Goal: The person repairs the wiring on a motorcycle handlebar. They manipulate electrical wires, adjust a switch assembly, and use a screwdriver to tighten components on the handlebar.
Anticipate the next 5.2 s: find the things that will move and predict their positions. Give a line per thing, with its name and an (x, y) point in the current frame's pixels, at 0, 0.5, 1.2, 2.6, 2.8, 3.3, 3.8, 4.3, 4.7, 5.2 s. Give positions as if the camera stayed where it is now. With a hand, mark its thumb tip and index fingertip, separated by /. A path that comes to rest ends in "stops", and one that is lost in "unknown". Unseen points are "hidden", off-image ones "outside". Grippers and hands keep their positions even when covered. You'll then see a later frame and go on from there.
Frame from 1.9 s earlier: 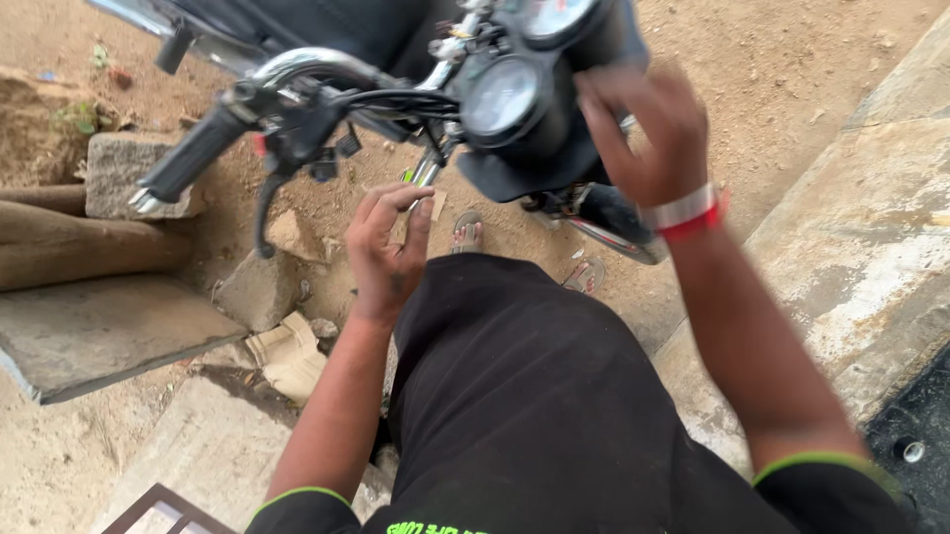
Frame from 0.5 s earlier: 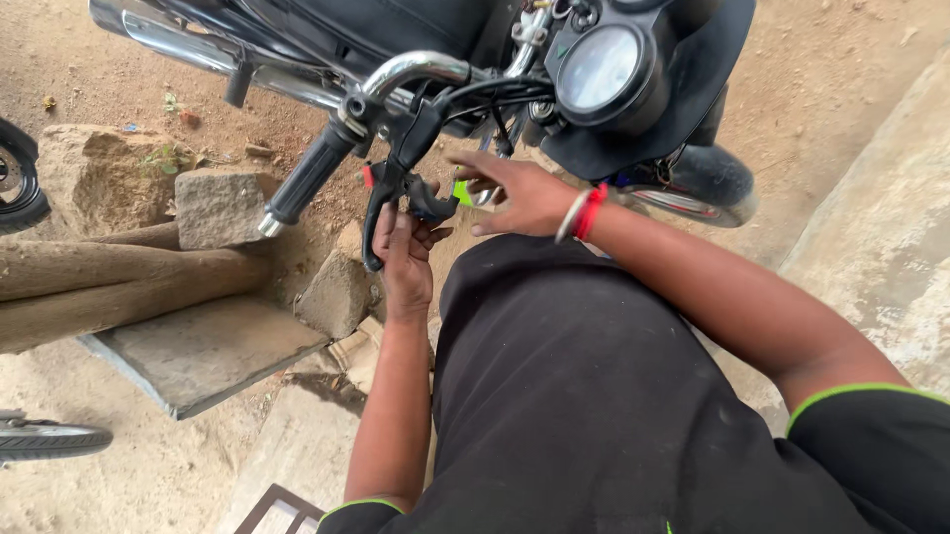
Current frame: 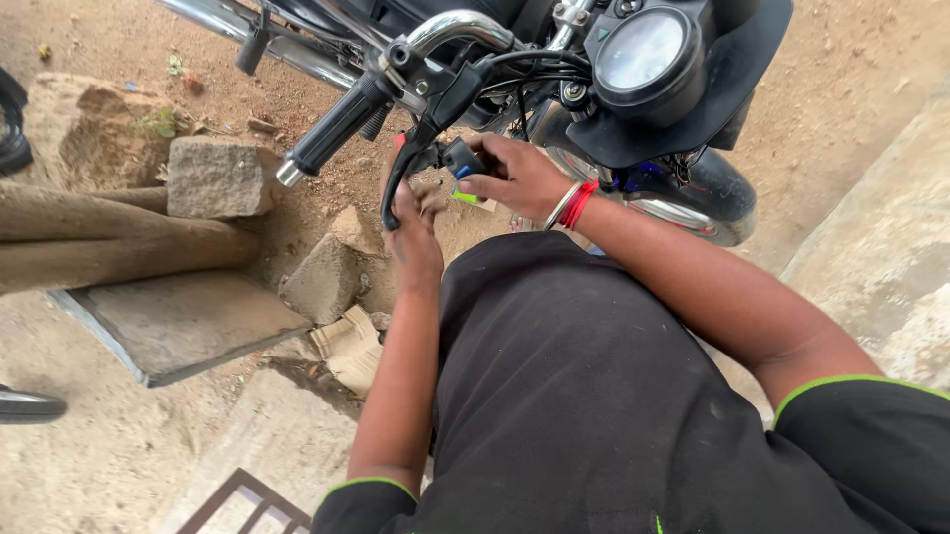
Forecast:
black switch assembly with red and blue buttons: (450, 159) (452, 164) (450, 168) (460, 168) (461, 169) (454, 168) (461, 167) (454, 166) (465, 171) (453, 166)
left hand: (402, 185)/(397, 156) (414, 165)/(423, 145) (429, 172)/(424, 149) (431, 174)/(439, 144) (443, 173)/(439, 145) (430, 170)/(433, 145) (439, 171)/(438, 143) (422, 167)/(433, 144) (468, 198)/(455, 150) (440, 188)/(435, 157)
right hand: (463, 184)/(461, 152) (478, 195)/(477, 150) (461, 210)/(471, 204) (479, 196)/(486, 206) (479, 195)/(488, 208) (476, 193)/(481, 205) (477, 192)/(481, 208) (487, 203)/(499, 214) (490, 203)/(500, 216) (484, 212)/(495, 215)

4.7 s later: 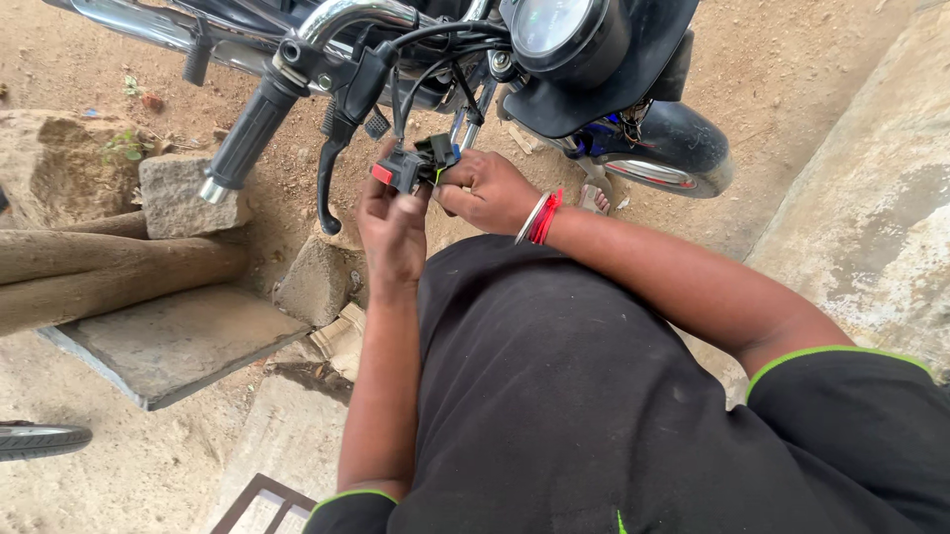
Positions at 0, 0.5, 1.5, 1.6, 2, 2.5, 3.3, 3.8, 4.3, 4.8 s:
small thin metal tool: hidden (423, 190) (429, 189) (427, 189) (429, 187) (439, 203) (421, 186) (415, 197) (411, 199) (406, 201)
left hand: (411, 196)/(393, 146) (378, 191)/(374, 156) (377, 179)/(383, 147) (376, 182)/(383, 146) (380, 179)/(383, 148) (370, 180)/(374, 149) stops
right hand: (440, 197)/(455, 207) (433, 208)/(447, 209) (437, 202)/(434, 195) (437, 200)/(441, 200) (438, 199)/(440, 204) (442, 210)/(466, 214) (428, 199)/(443, 202) (410, 207)/(437, 207) (424, 217)/(455, 220) (425, 214)/(454, 217)

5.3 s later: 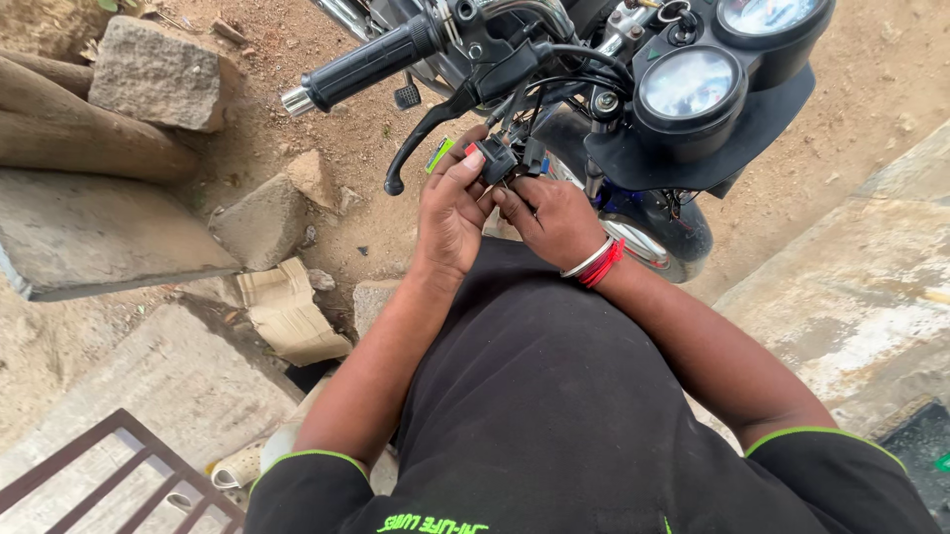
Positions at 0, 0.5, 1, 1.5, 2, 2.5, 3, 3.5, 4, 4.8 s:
black switch assembly with red and blue buttons: (503, 159) (514, 162) (552, 161) (569, 163) (573, 164) (442, 173) (400, 125) (446, 81) (446, 81) (466, 83)
left hand: (471, 162)/(480, 130) (474, 156)/(480, 129) (469, 153)/(479, 130) (471, 153)/(480, 126) (468, 158)/(476, 127) (494, 186)/(459, 140) (416, 153)/(417, 147) (297, 170)/(280, 162) (316, 65)/(300, 20) (374, 47)/(395, 13)
right hand: (497, 195)/(509, 205) (496, 191)/(506, 208) (500, 191)/(510, 204) (510, 200)/(525, 213) (503, 195)/(515, 205) (546, 236)/(554, 236) (640, 269)/(639, 273) (654, 319)/(646, 326) (577, 285)/(572, 287) (445, 136)/(454, 107)

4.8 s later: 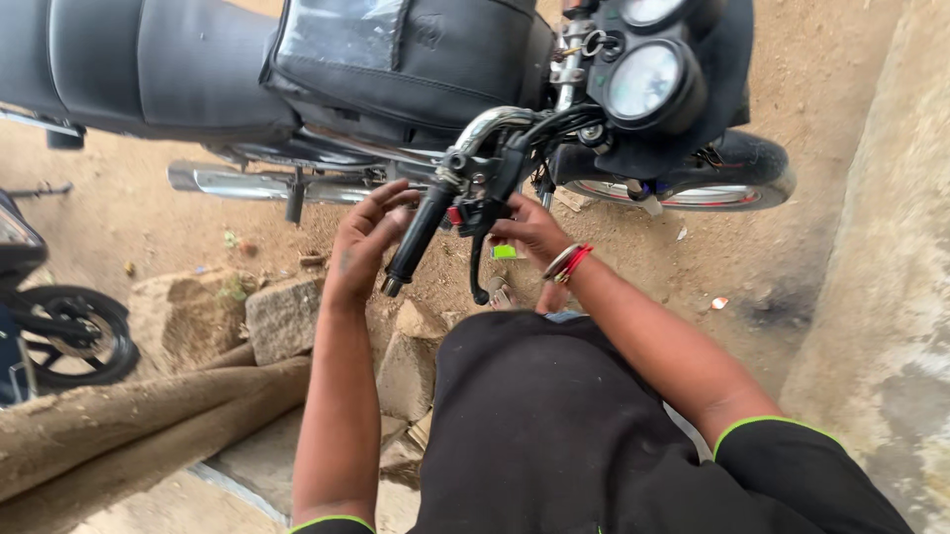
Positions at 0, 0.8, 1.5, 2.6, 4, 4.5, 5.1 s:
black switch assembly with red and blue buttons: (478, 217) (457, 161) (243, 131) (200, 101) (33, 60) (144, 114) (79, 108)
chrome motorcycle handlebar with black grips: (572, 52) (572, 52) (572, 52) (572, 52) (568, 79) (558, 85) (538, 68)
left hand: (410, 213)/(408, 181) (454, 208)/(466, 178) (376, 179)/(430, 196) (383, 177)/(423, 190) (341, 202)/(361, 193) (368, 235)/(378, 202) (341, 215)/(374, 201)
right hand: (490, 224)/(482, 199) (478, 218)/(479, 200) (439, 297)/(443, 295) (359, 222)/(398, 195) (324, 313)/(330, 301) (305, 310)/(333, 301) (302, 278)/(318, 256)

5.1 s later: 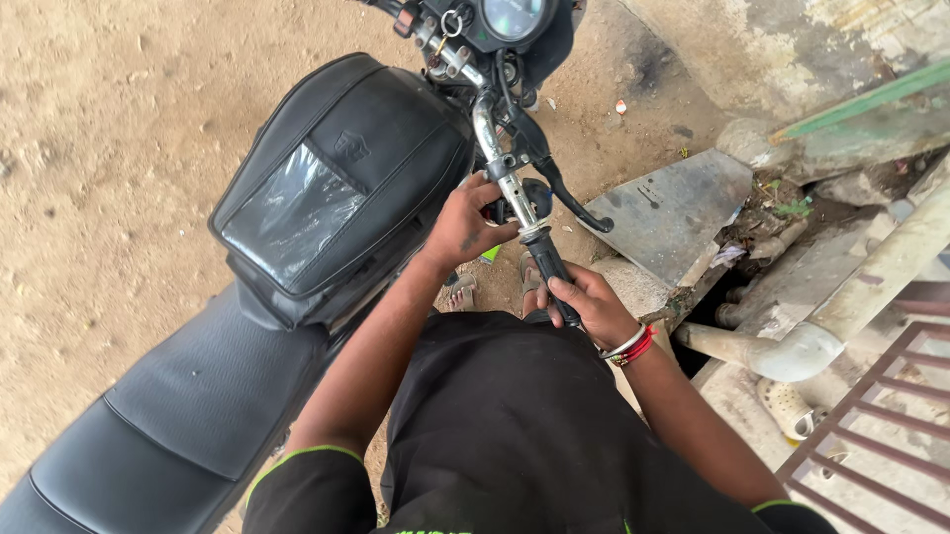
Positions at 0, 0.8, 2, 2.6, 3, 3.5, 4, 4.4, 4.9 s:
black switch assembly with red and blue buttons: (514, 203) (506, 196) (515, 180) (517, 182) (515, 188) (534, 163) (533, 175) (543, 165) (519, 153)
chrome motorcycle handlebar with black grips: (445, 50) (440, 22) outside outside outside outside outside outside outside
left hand: (518, 227)/(521, 194) (507, 220)/(510, 185) (509, 206)/(518, 172) (505, 207)/(517, 160) (514, 213)/(516, 181) (530, 196)/(535, 165) (541, 206)/(544, 176) (537, 194)/(545, 153) (506, 182)/(518, 138)
right hand: (556, 280)/(533, 271) (559, 253)/(523, 267) (560, 250)/(541, 273) (564, 243)/(546, 263) (575, 232)/(537, 262) (604, 229)/(558, 243) (600, 227)/(562, 237) (576, 235)/(573, 223) (531, 220)/(526, 222)

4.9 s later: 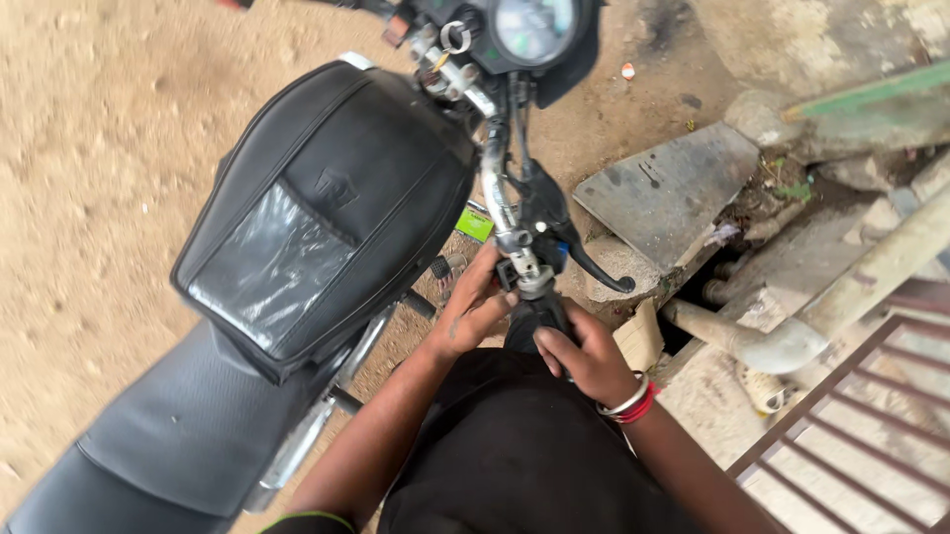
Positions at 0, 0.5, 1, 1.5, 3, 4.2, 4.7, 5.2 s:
black switch assembly with red and blue buttons: (525, 264) (509, 253) (527, 252) (517, 248) (519, 255) (529, 263) (525, 261) (542, 256)
chrome motorcycle handlebar with black grips: (442, 62) (465, 91) (480, 87) (469, 83) stops
left hand: (512, 299)/(523, 243) (494, 268)/(480, 212) (529, 265)/(496, 207) (551, 274)/(490, 213) (559, 282)/(498, 219) (571, 295)/(506, 237) (557, 290)/(491, 239) (580, 295)/(516, 242)
right hand: (540, 330)/(533, 321) (561, 325)/(521, 305) (552, 324)/(537, 277) (543, 262)/(524, 240) (540, 256)/(523, 252) (561, 263)/(540, 279) (556, 285)/(561, 271) (570, 246)/(560, 223)

